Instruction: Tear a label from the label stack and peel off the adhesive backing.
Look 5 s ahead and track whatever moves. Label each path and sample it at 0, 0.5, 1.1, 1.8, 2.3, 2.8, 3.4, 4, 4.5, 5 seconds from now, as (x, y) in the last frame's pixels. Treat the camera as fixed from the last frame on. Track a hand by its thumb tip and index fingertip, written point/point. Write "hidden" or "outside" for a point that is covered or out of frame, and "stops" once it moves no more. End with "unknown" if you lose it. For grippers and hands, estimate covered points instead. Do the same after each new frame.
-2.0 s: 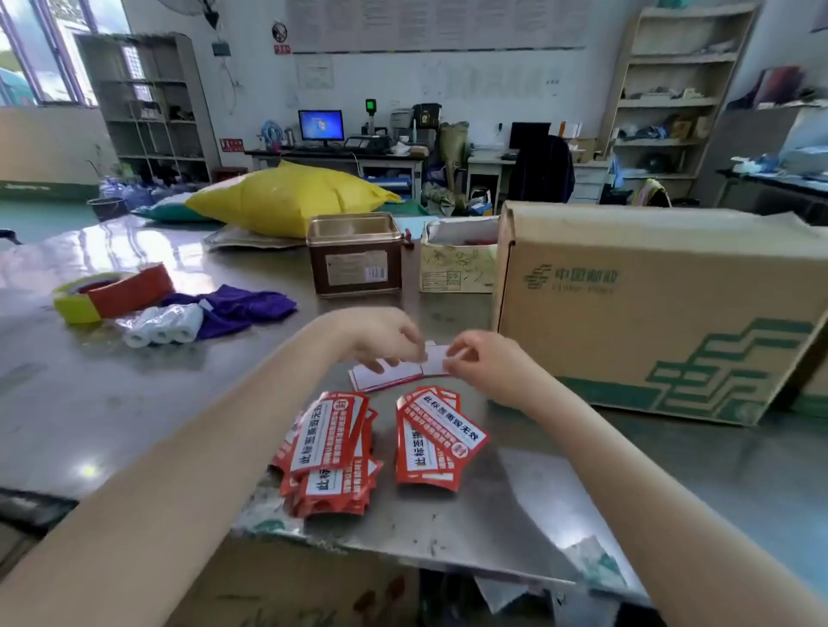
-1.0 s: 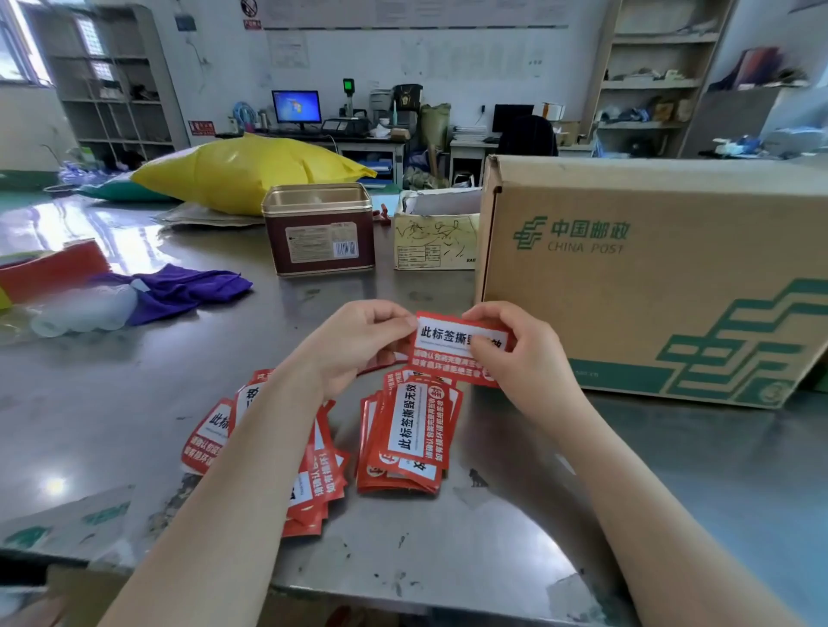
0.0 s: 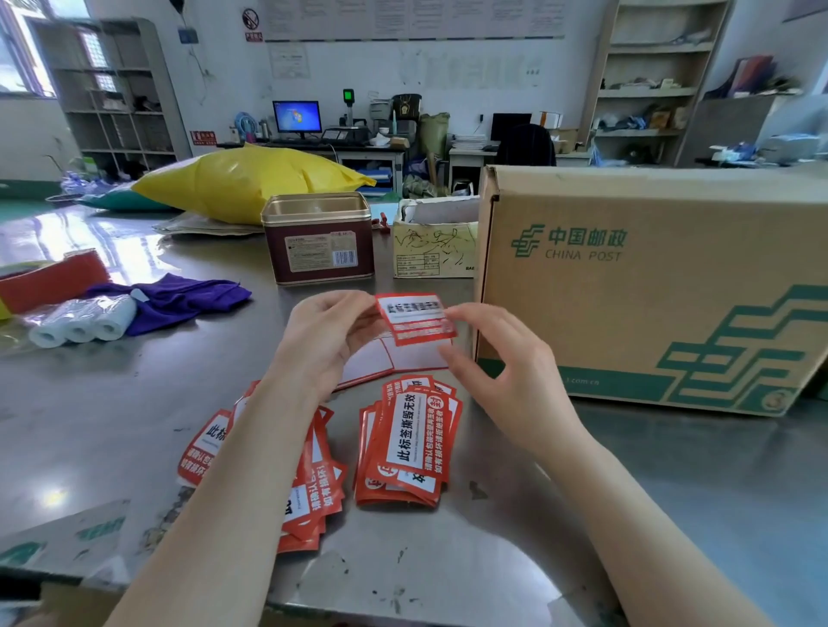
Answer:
red and white seal label: (415, 318) (435, 349) (442, 353) (443, 353) (446, 353) (446, 354) (442, 349) (446, 363) (452, 336) (455, 342)
white label backing paper: hidden hidden hidden hidden hidden hidden hidden (443, 371) (436, 339) (417, 354)
left hand: (376, 297)/(387, 305) (424, 344)/(420, 330) (424, 342)/(424, 320) (425, 340)/(426, 319) (428, 335)/(430, 314) (426, 335)/(429, 314) (425, 338)/(416, 324) (432, 341)/(445, 337) (424, 332)/(421, 327) (377, 328)/(381, 325)
right hand: (441, 343)/(444, 305) (424, 365)/(425, 327) (447, 347)/(438, 328) (454, 344)/(442, 330) (453, 344)/(442, 329) (452, 345)/(441, 333) (448, 346)/(437, 332) (458, 332)/(449, 340) (462, 318)/(454, 338) (472, 319)/(461, 345)

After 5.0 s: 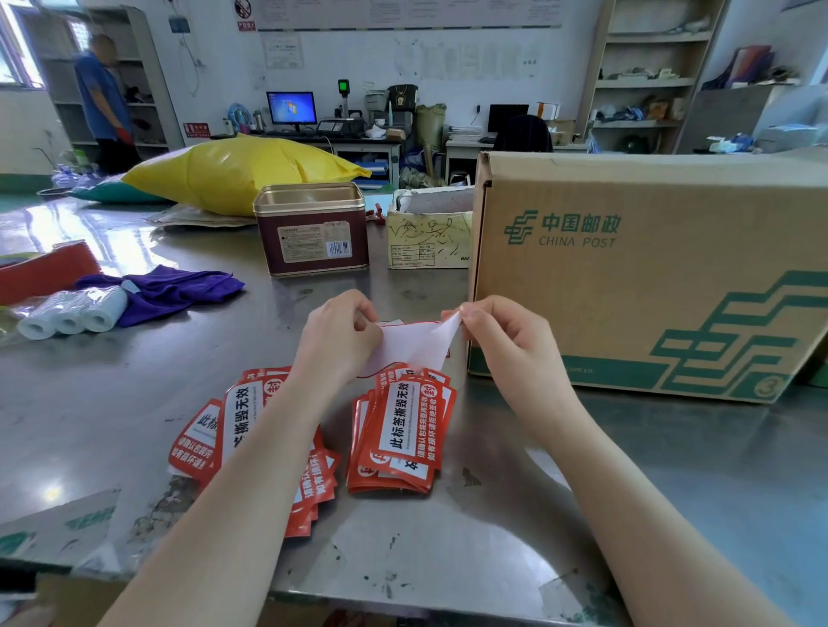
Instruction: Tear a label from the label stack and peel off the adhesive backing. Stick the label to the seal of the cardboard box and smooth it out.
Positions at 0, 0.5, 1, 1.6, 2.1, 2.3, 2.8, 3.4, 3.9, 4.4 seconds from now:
red and white seal label: (449, 331) (457, 340) (451, 328) (443, 292) (451, 272) (472, 214) (506, 114) (493, 156) (496, 171) (500, 183)
white label backing paper: (411, 344) (394, 347) stops
left hand: (371, 318)/(375, 315) (361, 312)/(362, 312) (430, 298)/(425, 299) (398, 267)/(405, 270) (410, 253)/(411, 268) (429, 185)/(431, 209) (465, 98)/(456, 114) (452, 147)/(452, 155) (463, 158)/(469, 162) (459, 200)/(432, 196)
right hand: (466, 308)/(455, 334) (464, 297)/(472, 316) (467, 304)/(476, 286) (490, 294)/(484, 292) (507, 269)/(502, 272) (547, 195)/(540, 208) (577, 68)/(571, 107) (545, 119)/(568, 136) (548, 132)/(571, 142) (543, 158)/(560, 161)

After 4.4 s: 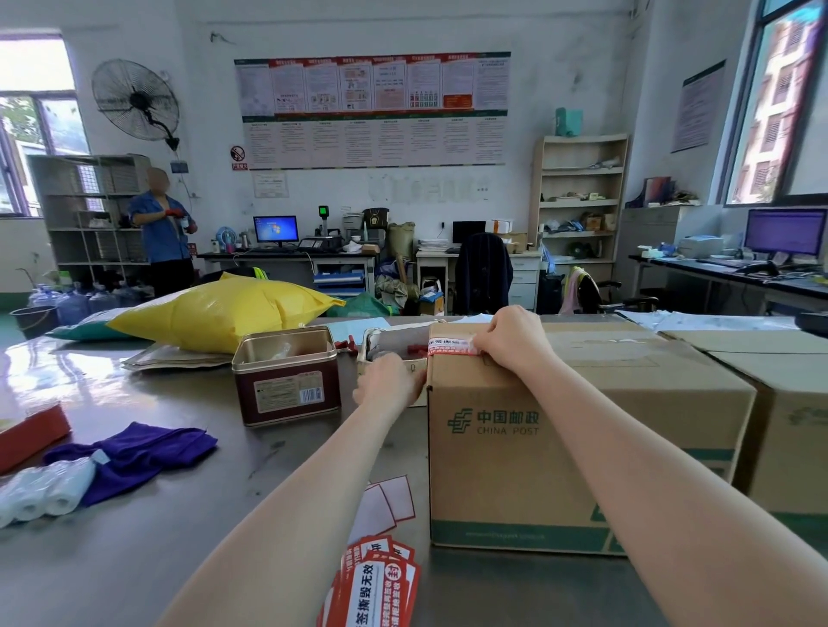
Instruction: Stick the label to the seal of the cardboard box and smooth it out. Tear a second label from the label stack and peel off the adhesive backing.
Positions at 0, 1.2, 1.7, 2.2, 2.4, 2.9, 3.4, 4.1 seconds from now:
red and white seal label: (450, 346) (468, 360) (470, 379) stops
red and white seal label: (375, 593) (375, 593) (375, 593) (375, 593) (375, 593) (364, 584) (361, 555) (356, 571)
China Post cardboard box: (582, 437) (585, 458) (584, 481) (612, 465) stops
left hand: (414, 371)/(392, 363) (481, 385)/(493, 363) (488, 394)/(468, 350) (327, 499)/(348, 476) (332, 574)/(352, 545) (355, 555)/(363, 524) (354, 532)/(363, 536) (349, 542)/(360, 540)
right hand: (479, 340)/(490, 347) (706, 371)/(721, 379) (751, 414)/(748, 392) (367, 602)/(342, 582) (381, 596)/(366, 567) (376, 544)/(366, 518) (388, 523)/(387, 520) (386, 525)/(380, 518)

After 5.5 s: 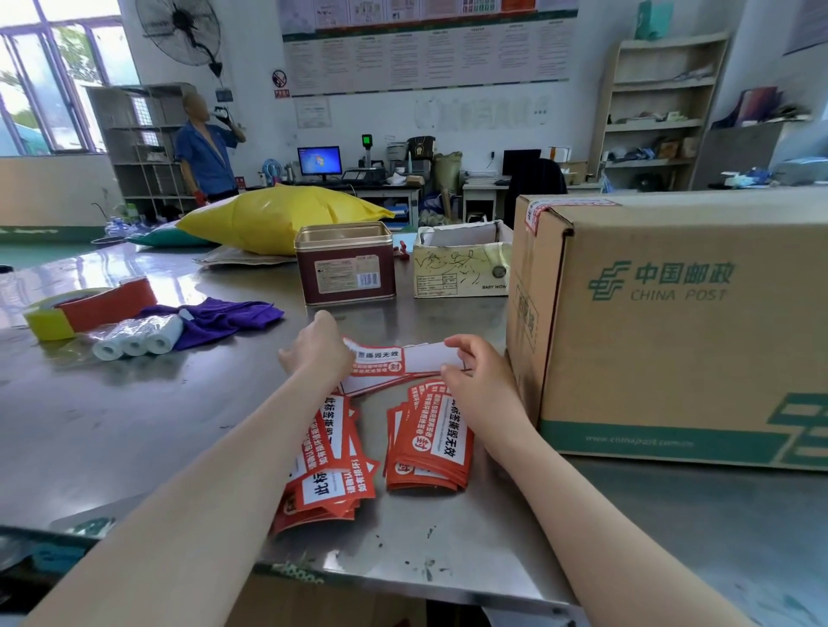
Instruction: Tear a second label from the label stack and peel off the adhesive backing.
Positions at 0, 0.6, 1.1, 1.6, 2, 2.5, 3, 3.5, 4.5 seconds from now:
red and white seal label: (437, 427) (437, 427) (443, 427) (437, 397) (430, 386) (412, 353) (414, 332) (413, 333) (403, 345)
left hand: (351, 353)/(335, 335) (447, 422)/(424, 390) (447, 422)/(441, 375) (418, 346)/(414, 341) (421, 351)/(427, 354) (420, 327)/(426, 339) (423, 347)/(429, 344) (422, 341)/(430, 338) (386, 323)/(394, 328)
right hand: (443, 359)/(445, 336) (473, 377)/(453, 353) (472, 374)/(452, 356) (445, 356)/(452, 344) (450, 344)/(462, 325) (402, 380)/(422, 366) (411, 374)/(419, 361) (425, 358)/(424, 357) (435, 351)/(466, 313)

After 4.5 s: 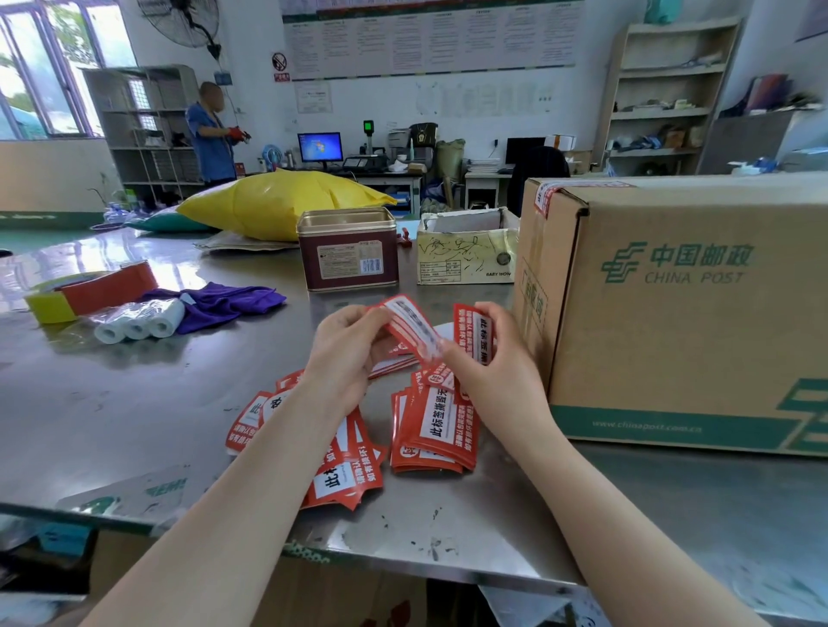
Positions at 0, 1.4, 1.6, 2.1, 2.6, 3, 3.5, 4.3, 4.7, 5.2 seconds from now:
red and white seal label: (411, 326) (468, 338) (471, 334) (463, 345) (465, 350) (464, 347) (447, 343) (453, 347) (456, 338) (466, 333)
red and white seal label: (474, 335) (450, 396) stops
white label backing paper: hidden hidden hidden hidden hidden hidden hidden hidden (453, 352) (427, 333)
left hand: (391, 307)/(399, 312) (422, 327)/(436, 330) (426, 330)/(442, 331) (427, 332)/(442, 333) (431, 335)/(447, 337) (435, 336)/(450, 335) (431, 335)/(447, 335) (441, 340)/(456, 337) (447, 327)/(455, 339) (389, 321)/(390, 317)
right hand: (442, 335)/(473, 297) (429, 349)/(433, 319) (442, 341)/(440, 324) (443, 336)/(440, 324) (438, 338)/(442, 331) (449, 335)/(440, 329) (448, 340)/(438, 341) (458, 330)/(450, 334) (462, 318)/(453, 327) (467, 311)/(456, 320)

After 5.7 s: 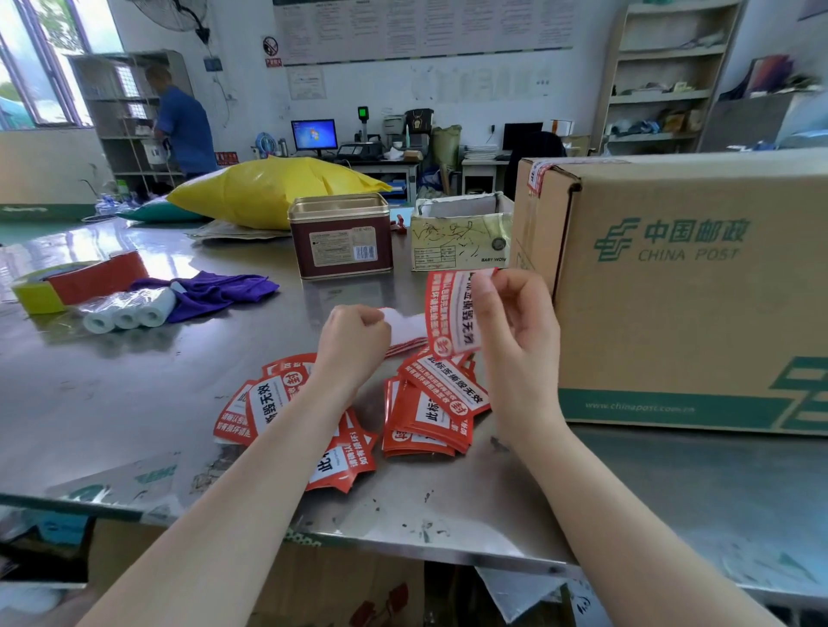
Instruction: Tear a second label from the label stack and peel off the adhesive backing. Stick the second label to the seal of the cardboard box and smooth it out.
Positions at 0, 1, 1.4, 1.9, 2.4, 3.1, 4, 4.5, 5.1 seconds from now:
red and white seal label: (458, 312) (430, 294) (427, 186) (632, 44) (673, 133) (650, 158) (646, 160) (679, 153) (741, 152)
white label backing paper: (402, 327) (525, 247) (525, 247) (525, 247) (525, 247) (525, 247) (525, 247) (525, 247) hidden
left hand: (378, 319)/(387, 317) (397, 264)/(404, 263) (401, 180)/(410, 178) (580, 38)/(585, 64) (575, 151)/(600, 151) (579, 153)/(599, 155) (589, 149)/(613, 149) (716, 154)/(644, 164) outside/(732, 167)
right hand: (477, 273)/(478, 290) (459, 293)/(470, 276) (449, 160)/(442, 139) outside (720, 113)/(716, 105) (705, 125)/(698, 120) (703, 131)/(695, 126) (715, 116)/(708, 119) (796, 103)/(772, 137)

